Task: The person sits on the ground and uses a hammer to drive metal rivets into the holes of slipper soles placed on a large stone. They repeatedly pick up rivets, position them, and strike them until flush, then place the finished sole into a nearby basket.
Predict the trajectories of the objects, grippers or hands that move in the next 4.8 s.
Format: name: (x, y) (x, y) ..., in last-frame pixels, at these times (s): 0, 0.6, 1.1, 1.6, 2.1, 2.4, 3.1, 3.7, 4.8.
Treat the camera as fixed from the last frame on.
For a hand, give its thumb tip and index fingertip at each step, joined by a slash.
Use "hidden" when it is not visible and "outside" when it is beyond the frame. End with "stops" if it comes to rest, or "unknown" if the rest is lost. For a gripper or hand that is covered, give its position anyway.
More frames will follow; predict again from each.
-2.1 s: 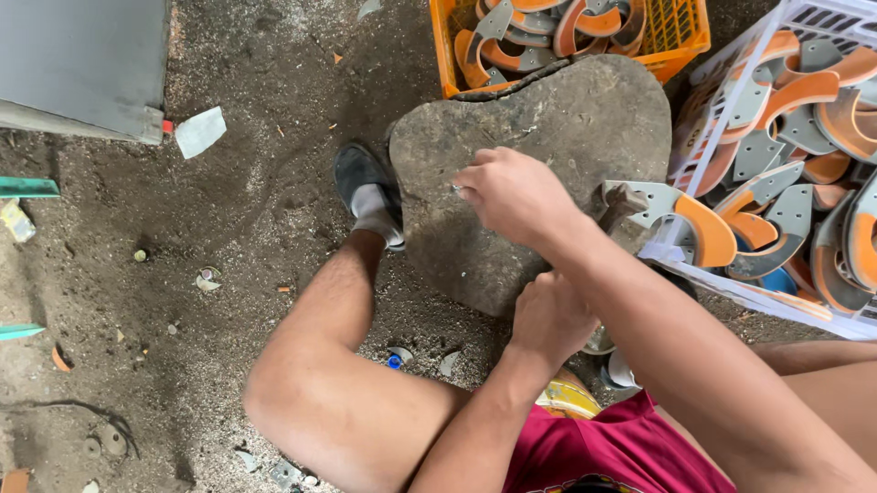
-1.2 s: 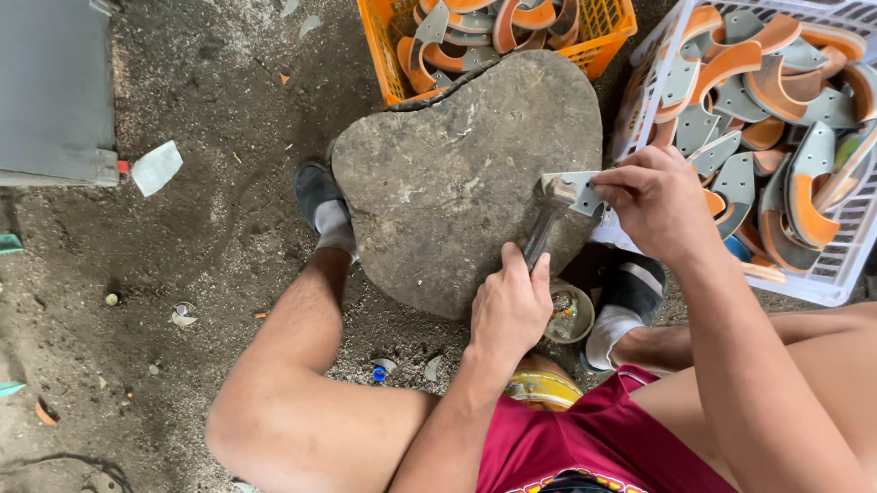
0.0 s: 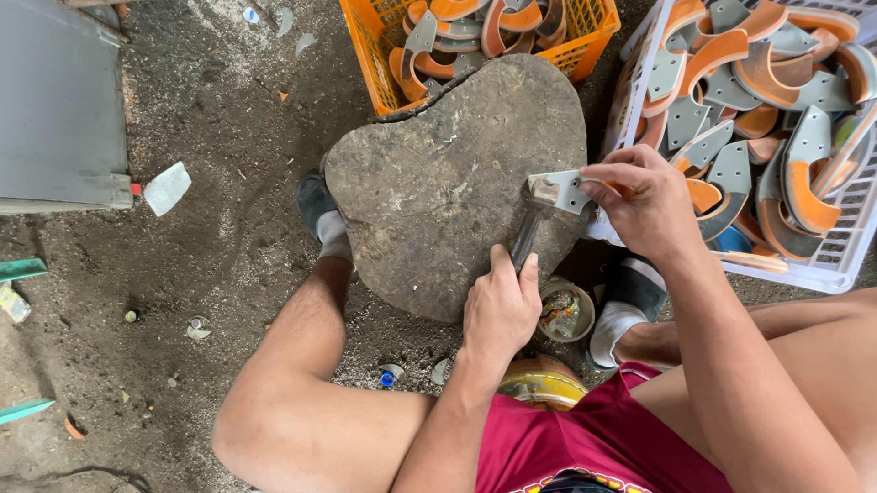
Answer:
hammer: (529, 226) (590, 250) (566, 235) (479, 212) (394, 222) (398, 231) (404, 252) stops
curved orange and grey sole piece: (581, 189) (576, 186) (548, 185) (560, 171) (501, 165) (501, 165) (501, 165) (500, 216) (469, 224)
small clear plastic bag of fasteners: (560, 311) (560, 311) (560, 311) (560, 311) (560, 311) (550, 302) (465, 261) (381, 201) (442, 152)
left hand: (532, 258)/(509, 260) (581, 298)/(557, 285) (568, 279)/(548, 270) (493, 244)/(486, 258) (410, 245)/(392, 258) (409, 257)/(385, 261) (413, 282)/(464, 244) (338, 181)/(384, 185) (417, 126)/(416, 131)
right hand: (587, 189)/(586, 172) (606, 201)/(605, 187) (605, 190)/(601, 177) (581, 171)/(584, 155) (580, 302)/(568, 293) (549, 322)/(566, 321) (503, 220)/(493, 228) (527, 233)/(510, 194) (483, 126)/(460, 134)

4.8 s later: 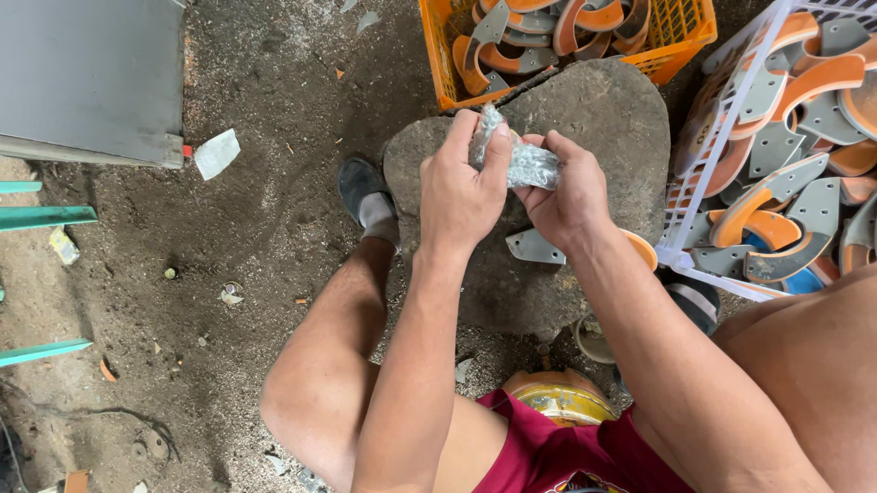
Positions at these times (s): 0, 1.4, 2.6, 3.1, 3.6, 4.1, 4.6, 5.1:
small clear plastic bag of fasteners: (515, 156) (504, 169) (507, 176) (513, 176) (501, 173) (503, 172) (488, 165) (475, 158)
pile of small metal washers: hidden (528, 188) (544, 178) (549, 179) (541, 182) (527, 190) (520, 193) (512, 191)
left hand: (503, 128)/(496, 131) (494, 200)/(484, 138) (468, 183)/(488, 154) (480, 180)/(491, 162) (468, 171)/(483, 161) (473, 173)/(493, 153) (457, 168)/(473, 154) (446, 160)/(460, 148)
right hand: (557, 132)/(531, 138) (532, 162)/(518, 143) (533, 205)/(533, 149) (536, 210)/(533, 149) (532, 213)/(528, 148) (518, 207)/(506, 160) (521, 186)/(509, 162) (514, 185)/(498, 166)

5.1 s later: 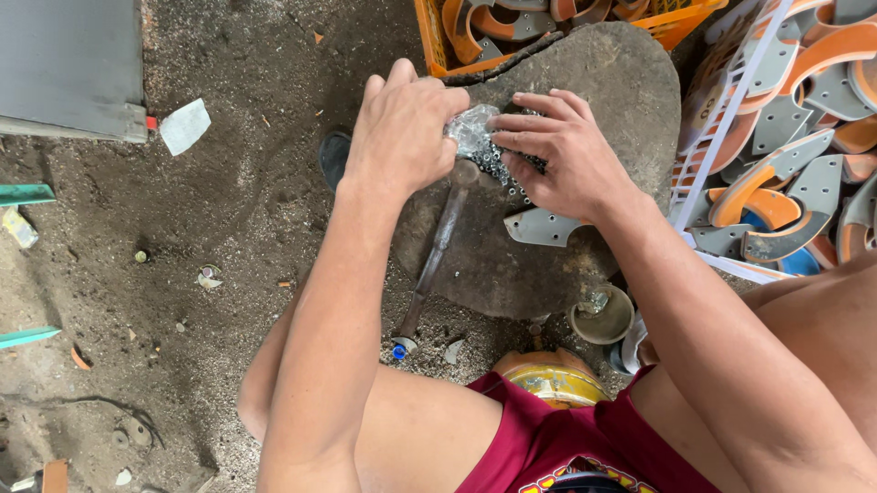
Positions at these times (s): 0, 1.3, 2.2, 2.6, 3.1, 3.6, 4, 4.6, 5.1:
hammer: (447, 226) (447, 226) (447, 226) (447, 226) (447, 226) (447, 226) (452, 212) (411, 232) (417, 225)
curved orange and grey sole piece: (565, 226) (565, 226) (565, 226) (565, 226) (565, 226) (585, 216) (653, 225) (581, 242) (541, 253)
small clear plastic bag of fasteners: (470, 130) (403, 156) (612, 332) (607, 313) (596, 312) stops
pile of small metal washers: (510, 167) (516, 150) (526, 139) stops
left hand: (438, 133)/(454, 119) (417, 174)/(401, 159) (607, 350)/(622, 306) (576, 332)/(591, 307) (514, 307)/(514, 286) (528, 240)/(511, 211) (463, 247)/(430, 225) (421, 267)/(403, 267) (424, 259)/(430, 268)
right hand: (512, 160)/(495, 140) (538, 150)/(531, 133) (633, 339)/(614, 319) (634, 337)/(630, 328) (647, 325)/(645, 317) (597, 225)/(602, 192) (668, 246)/(674, 208) (589, 238)/(590, 202) (509, 178)/(508, 166)

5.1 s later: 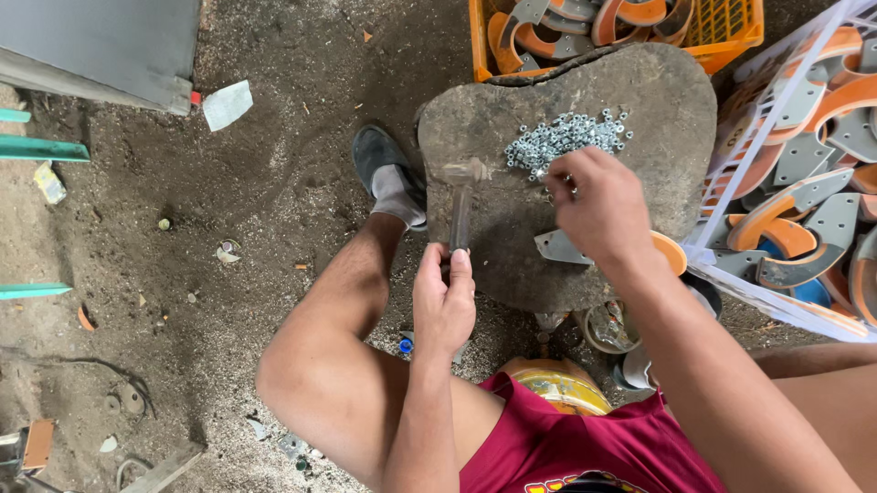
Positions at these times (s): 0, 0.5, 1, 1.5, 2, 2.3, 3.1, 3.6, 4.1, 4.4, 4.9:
hammer: (460, 216) (428, 222) (483, 233) (478, 232) (507, 237) (533, 239) (636, 236) (632, 231) (632, 232) (631, 234) (707, 286)
curved orange and grey sole piece: (582, 246) (582, 246) (582, 246) (582, 246) (627, 247) (693, 219) (751, 204) (730, 196) (726, 196) (736, 201) (735, 197)
pile of small metal washers: (565, 141) (565, 141) (565, 141) (545, 153) (559, 153) stops
left hand: (461, 251)/(464, 262) (441, 254)/(447, 266) (521, 262)/(507, 273) (515, 263)/(499, 272) (537, 264)/(534, 262) (564, 271)/(549, 274) (630, 268)/(602, 259) (626, 264)/(598, 258) (626, 267)/(599, 257) (625, 265)/(597, 258) (698, 316)/(683, 303)
right hand: (551, 182)/(551, 171) (491, 188)/(500, 186) (616, 117)/(627, 112) (571, 146)/(579, 132) (621, 256)/(626, 241) (681, 227)/(682, 213) (703, 228)/(704, 216) (699, 231)/(687, 211) (693, 236)/(689, 216) (714, 221)/(729, 180) (729, 219)/(725, 181)

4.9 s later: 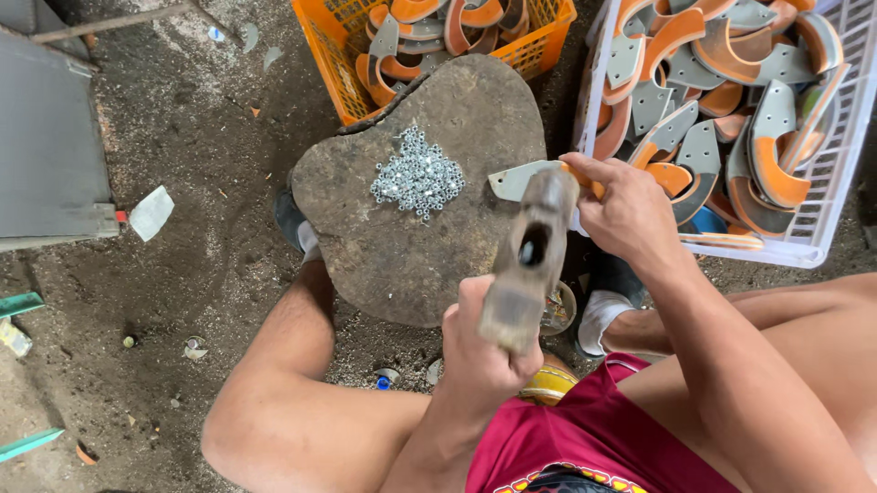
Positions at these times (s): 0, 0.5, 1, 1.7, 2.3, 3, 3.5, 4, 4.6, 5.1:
hammer: (521, 274) (525, 252) (511, 236) (506, 250) (510, 246) (507, 235) (507, 236) (514, 243) stops
curved orange and grey sole piece: (562, 175) (568, 175) (555, 178) (554, 169) (551, 172) (549, 193) stops
left hand: (527, 301)/(518, 291) (532, 290)/(512, 278) (517, 273)/(504, 278) (517, 299)/(509, 300) (517, 279)/(496, 267) (509, 266)/(486, 270) (505, 268)/(486, 276) stops
right hand: (579, 191)/(565, 158) (575, 190)/(567, 158) (567, 195)/(563, 162) (567, 191)/(563, 156) (566, 192)/(562, 158) (558, 175)/(548, 152) (462, 170)/(461, 158) (523, 181)/(515, 174) (508, 183)/(508, 174) (509, 173)/(506, 160)

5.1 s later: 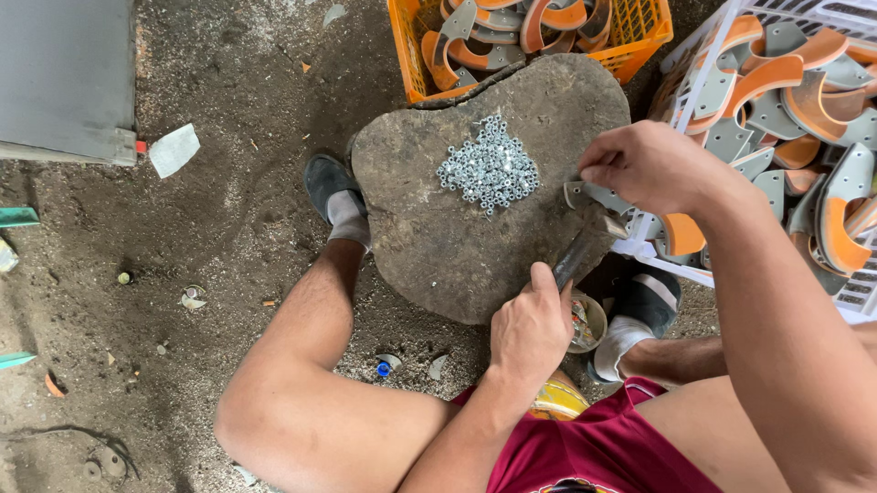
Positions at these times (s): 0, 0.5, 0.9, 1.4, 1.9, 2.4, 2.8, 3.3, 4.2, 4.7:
hammer: (580, 253) (576, 249) (589, 258) (582, 237) (564, 237) (551, 244) (558, 251) (551, 246) (566, 244) (567, 244)
curved orange and grey sole piece: (641, 215) (645, 208) (641, 214) (633, 212) (628, 213) (666, 67) (510, 6) stops
curved orange and grey sole piece: (750, 163) (750, 163) (750, 163) (750, 163) (750, 163) (750, 163) (732, 178) (806, 150) (621, 213) (621, 213)
left hand: (570, 283)/(545, 287) (573, 286)/(549, 291) (587, 285)/(564, 275) (582, 266)/(554, 267) (569, 259)/(547, 255) (556, 281)/(538, 279) (562, 278)/(543, 276) (558, 275)/(542, 278) (563, 278)/(536, 277) (565, 279)/(538, 278)
right hand: (592, 180)/(589, 166) (621, 213)/(651, 198) (619, 223)/(649, 210) (616, 220)/(647, 205) (619, 216)/(648, 204) (733, 53)/(713, 54) (682, 183)/(755, 178) (814, 173)/(811, 166) (620, 170)/(619, 155) (538, 167)/(529, 153)

